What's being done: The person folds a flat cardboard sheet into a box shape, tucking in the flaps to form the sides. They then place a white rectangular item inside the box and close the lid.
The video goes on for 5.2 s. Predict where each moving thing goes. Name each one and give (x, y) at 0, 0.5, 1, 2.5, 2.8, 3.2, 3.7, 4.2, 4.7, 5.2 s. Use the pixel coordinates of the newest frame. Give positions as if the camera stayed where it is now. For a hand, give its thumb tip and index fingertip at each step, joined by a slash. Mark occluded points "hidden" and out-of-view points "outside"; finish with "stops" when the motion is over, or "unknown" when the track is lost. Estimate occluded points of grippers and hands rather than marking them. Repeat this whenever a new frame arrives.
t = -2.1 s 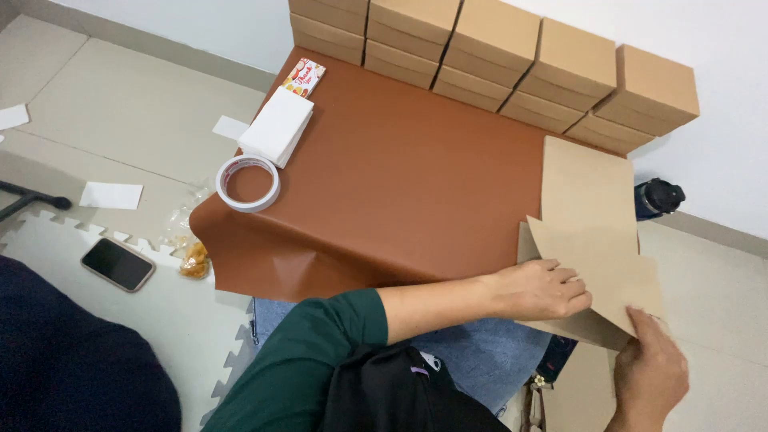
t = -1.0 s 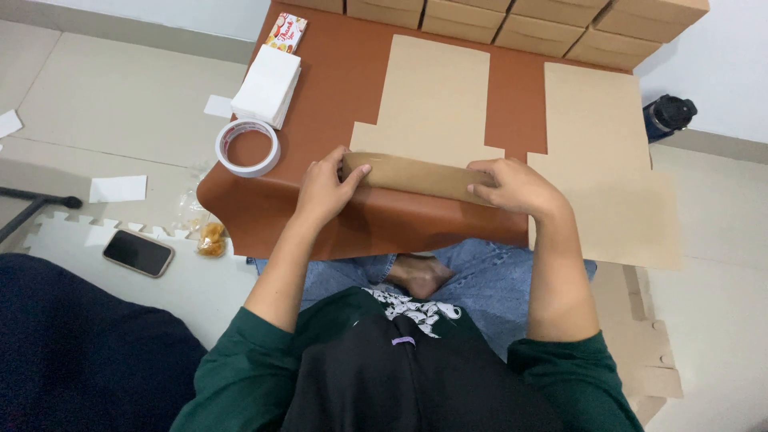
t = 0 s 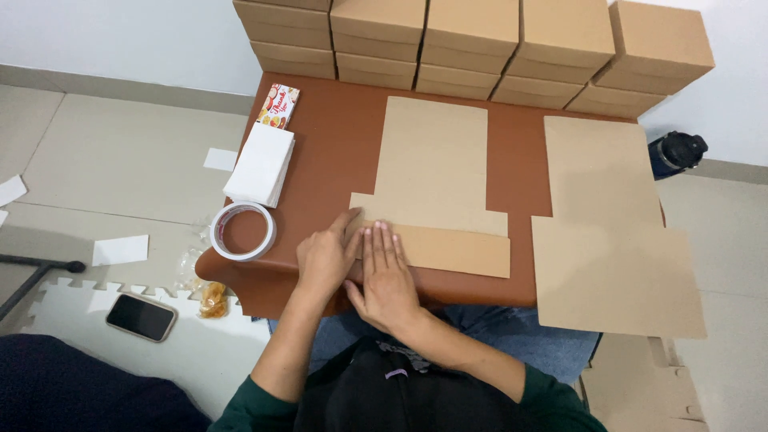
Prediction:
brown cardboard box blank: (432, 192) (429, 189) (420, 217) (425, 206) (427, 207) (429, 206) (431, 207) (433, 208) (422, 212) (409, 221)
left hand: (362, 233)/(358, 215) (354, 226)/(351, 208) (353, 255)/(354, 254) (361, 206)/(343, 180) (356, 201)/(364, 186) (386, 219)/(368, 184) (395, 228)/(371, 194) (394, 228)/(371, 192) (375, 209)/(368, 173) (419, 231)/(415, 193)
right hand: (344, 284)/(366, 235) (439, 304)/(461, 259) (476, 298)/(450, 265) (475, 229)/(472, 203) (407, 233)/(427, 199) (383, 235)/(382, 196) (469, 264)/(453, 236) (427, 286)/(424, 257) (450, 258)/(458, 232) (455, 228)/(479, 210)

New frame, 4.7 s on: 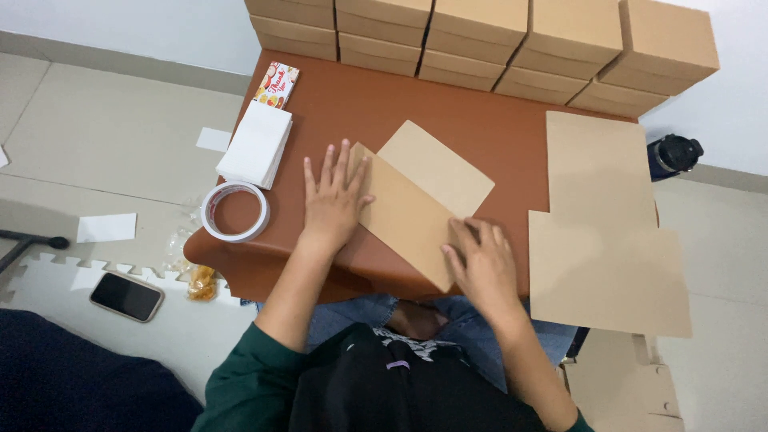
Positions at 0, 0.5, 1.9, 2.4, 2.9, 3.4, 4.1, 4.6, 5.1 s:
brown cardboard box blank: (419, 202) (406, 210) (399, 218) (398, 218) (396, 217) (398, 216) (407, 214) (446, 205) (470, 199)
left hand: (372, 196)/(366, 159) (415, 220)/(413, 182) (433, 193)/(429, 157) (421, 187)/(420, 154) (420, 188)/(418, 155) (383, 246)/(413, 205) (389, 235)/(425, 211) (414, 255)/(467, 209) (421, 226)/(449, 220)
right hand: (445, 248)/(454, 223) (452, 219)/(476, 202) (448, 231)/(445, 209) (436, 176)/(423, 156) (477, 267)/(461, 241) (454, 234)/(470, 225) (461, 234)/(473, 210) (498, 226)/(510, 208) (533, 219)/(546, 206)

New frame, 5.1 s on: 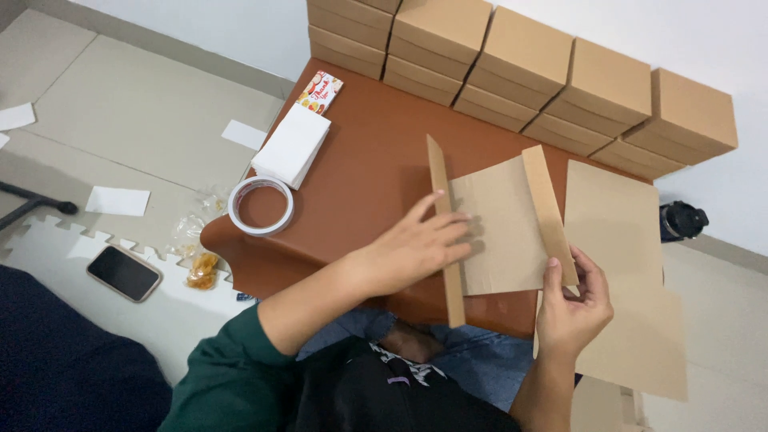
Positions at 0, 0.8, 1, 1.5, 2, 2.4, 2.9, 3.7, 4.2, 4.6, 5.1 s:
brown cardboard box blank: (498, 230) (438, 218) (434, 222) (434, 222) (437, 223) (434, 223) (439, 224) (448, 212) (455, 178) (472, 190) (473, 191)
left hand: (446, 248)/(475, 247) (422, 245)/(429, 208) (442, 253)/(443, 213) (442, 245)/(441, 211) (449, 251)/(443, 210) (448, 249)/(442, 208) (446, 248)/(444, 205) (403, 238)/(429, 212) (440, 244)/(443, 234) (461, 286)/(471, 266) (458, 274)/(472, 238)
right hand: (557, 259)/(571, 248) (439, 268)/(429, 237) (444, 275)/(434, 243) (462, 264)/(467, 237) (469, 196)/(472, 179) (467, 222)/(470, 201) (468, 311)/(473, 277) (521, 241)/(516, 247) (530, 190)/(542, 168) (525, 293)/(536, 277) (489, 289)/(502, 258)

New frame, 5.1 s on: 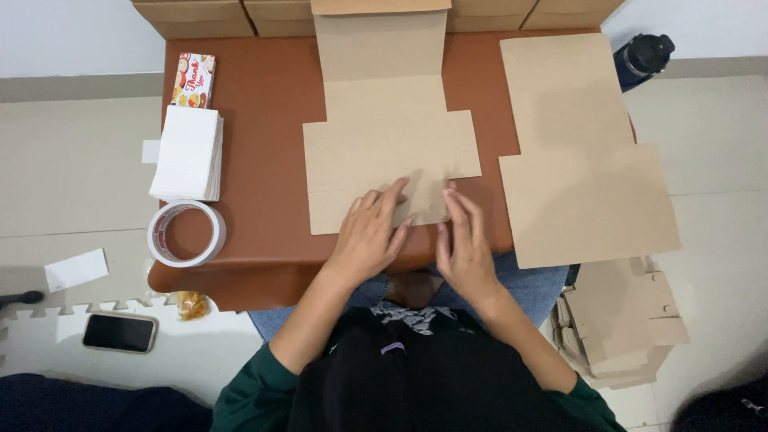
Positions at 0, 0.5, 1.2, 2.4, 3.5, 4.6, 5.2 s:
brown cardboard box blank: (389, 130) (377, 126) (374, 144) (377, 137) (372, 139) (373, 140) (378, 136)
left hand: (408, 222)/(408, 179) (415, 222)/(409, 193) (344, 252)/(308, 236) (382, 229)/(365, 218) (396, 229)/(401, 177) (362, 228)/(304, 188) (369, 228)/(364, 172)
right hand: (444, 224)/(442, 190) (435, 217)/(420, 187) (396, 243)/(407, 212) (419, 223)/(422, 200) (415, 205)/(413, 172) (374, 253)/(359, 214) (379, 245)/(365, 216)

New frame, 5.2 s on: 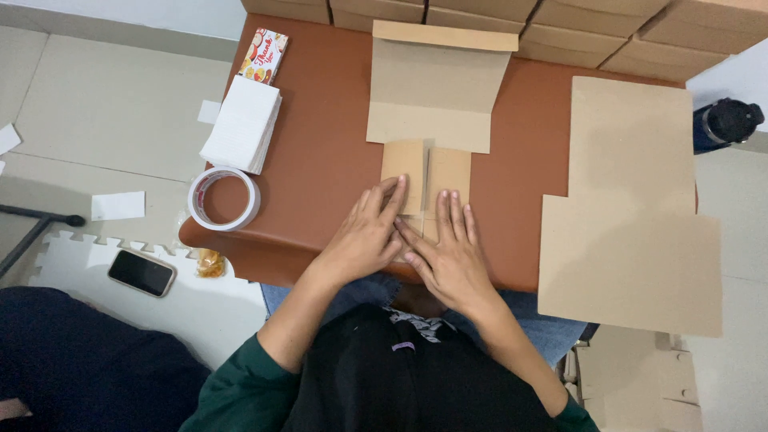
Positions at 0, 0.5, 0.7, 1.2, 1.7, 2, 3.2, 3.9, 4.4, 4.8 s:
brown cardboard box blank: (428, 149) (427, 150) (427, 149) (425, 168) (425, 192) (422, 192) (423, 195) (426, 193) stops
left hand: (397, 237)/(406, 182) (420, 190)/(404, 161) (422, 191)/(413, 151) (412, 226)/(414, 188) (445, 222)/(438, 171) (443, 218)/(442, 173) (390, 193)/(390, 159) (431, 135)/(454, 104) (442, 125)/(465, 77) (454, 98)/(468, 82)
right hand: (403, 257)/(396, 224) (423, 225)/(434, 187) (419, 217)/(439, 177) (442, 220)/(460, 185) (453, 222)/(460, 213) (449, 221)/(456, 215) (438, 199)/(448, 168) (453, 155)/(481, 128) (454, 160)/(455, 129) (462, 136)/(453, 125)

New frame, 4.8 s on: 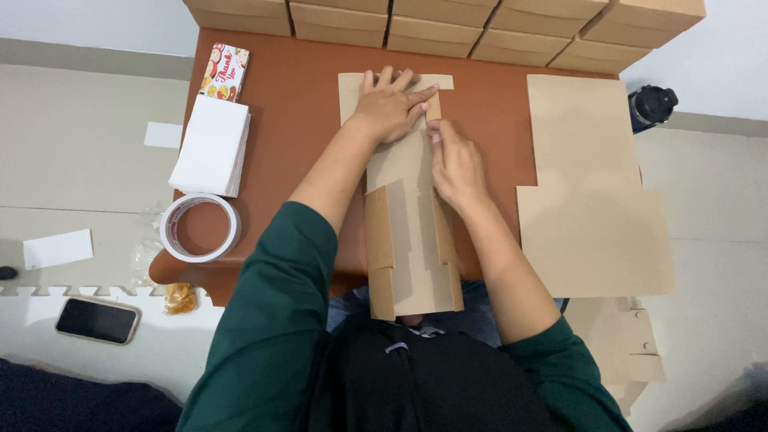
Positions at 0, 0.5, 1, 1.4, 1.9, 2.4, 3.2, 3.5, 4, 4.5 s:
left hand: (428, 102)/(437, 86) (364, 108)/(333, 89) (368, 144)/(342, 112) (360, 140)/(363, 109) (365, 93)/(337, 75) (361, 92)/(354, 65) (368, 95)/(370, 78) (366, 96)/(371, 78) (346, 275)/(397, 241) (377, 282)/(382, 282)
right hand: (440, 139)/(430, 129) (440, 122)/(422, 85) (433, 125)/(396, 92) (435, 123)/(396, 91) (442, 104)/(444, 78) (430, 99)/(454, 77) (437, 107)/(418, 70) (444, 117)/(416, 71) (462, 298)/(469, 242) (465, 303)/(466, 283)

